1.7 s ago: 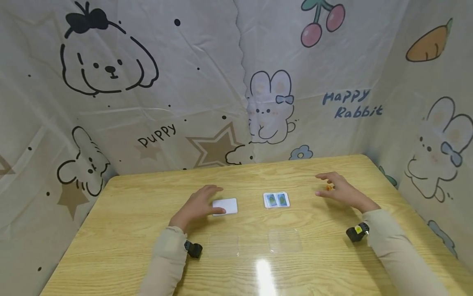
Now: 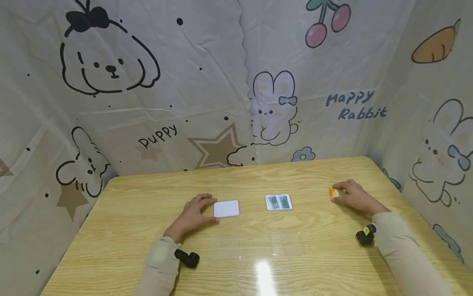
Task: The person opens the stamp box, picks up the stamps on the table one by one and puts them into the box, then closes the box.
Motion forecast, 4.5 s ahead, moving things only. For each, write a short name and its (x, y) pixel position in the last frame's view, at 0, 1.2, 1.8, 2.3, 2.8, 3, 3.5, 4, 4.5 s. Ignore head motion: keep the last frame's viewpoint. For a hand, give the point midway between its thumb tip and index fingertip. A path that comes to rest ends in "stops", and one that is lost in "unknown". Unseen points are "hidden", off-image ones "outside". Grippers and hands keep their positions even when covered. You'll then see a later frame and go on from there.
orange and yellow stamp: (334, 192) (323, 191) (291, 193) (260, 198) (238, 204) (232, 205) (223, 209) stops
right hand: (328, 192) (318, 190) (287, 192) (257, 197) (236, 203) (231, 205) (223, 208) stops

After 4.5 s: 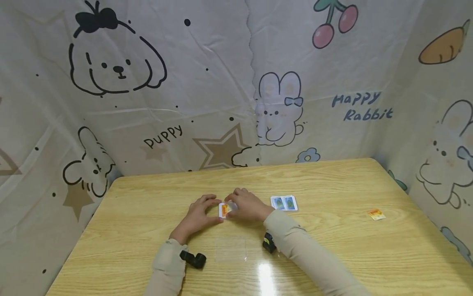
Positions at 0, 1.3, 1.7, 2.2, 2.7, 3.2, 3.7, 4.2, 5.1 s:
right hand: (226, 206) (262, 195) (285, 194) (318, 191) (345, 195) (367, 204) (375, 209) (372, 210) (370, 210)

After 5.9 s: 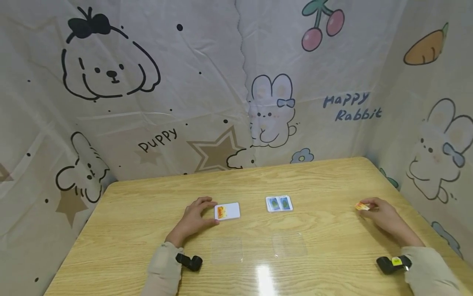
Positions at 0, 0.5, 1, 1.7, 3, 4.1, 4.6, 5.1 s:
orange and yellow stamp: (362, 206) (339, 194) (300, 186) (253, 196) (232, 210) stops
right hand: (356, 204) (331, 193) (294, 186) (250, 197) (232, 209) (234, 211) (236, 232) (229, 248)

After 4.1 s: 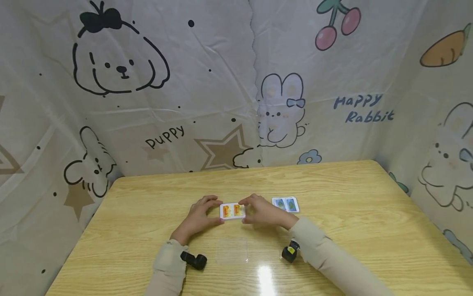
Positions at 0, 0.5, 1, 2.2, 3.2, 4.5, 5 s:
clear plastic lid: (231, 251) (231, 251) (231, 251) (231, 240) (232, 211) stops
right hand: (240, 211) (242, 232) (235, 249) (235, 233) (235, 208) (235, 209) (238, 206)

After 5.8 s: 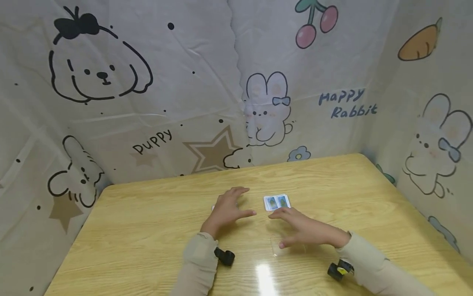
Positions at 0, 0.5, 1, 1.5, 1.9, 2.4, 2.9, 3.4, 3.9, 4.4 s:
clear plastic lid: (287, 243) (287, 243) (288, 244) (286, 244) (285, 233) (277, 208) (277, 203) stops
left hand: (252, 199) (265, 199) stops
right hand: (272, 228) (288, 240) (289, 241) (288, 238) (289, 228) (281, 205) (279, 200) stops

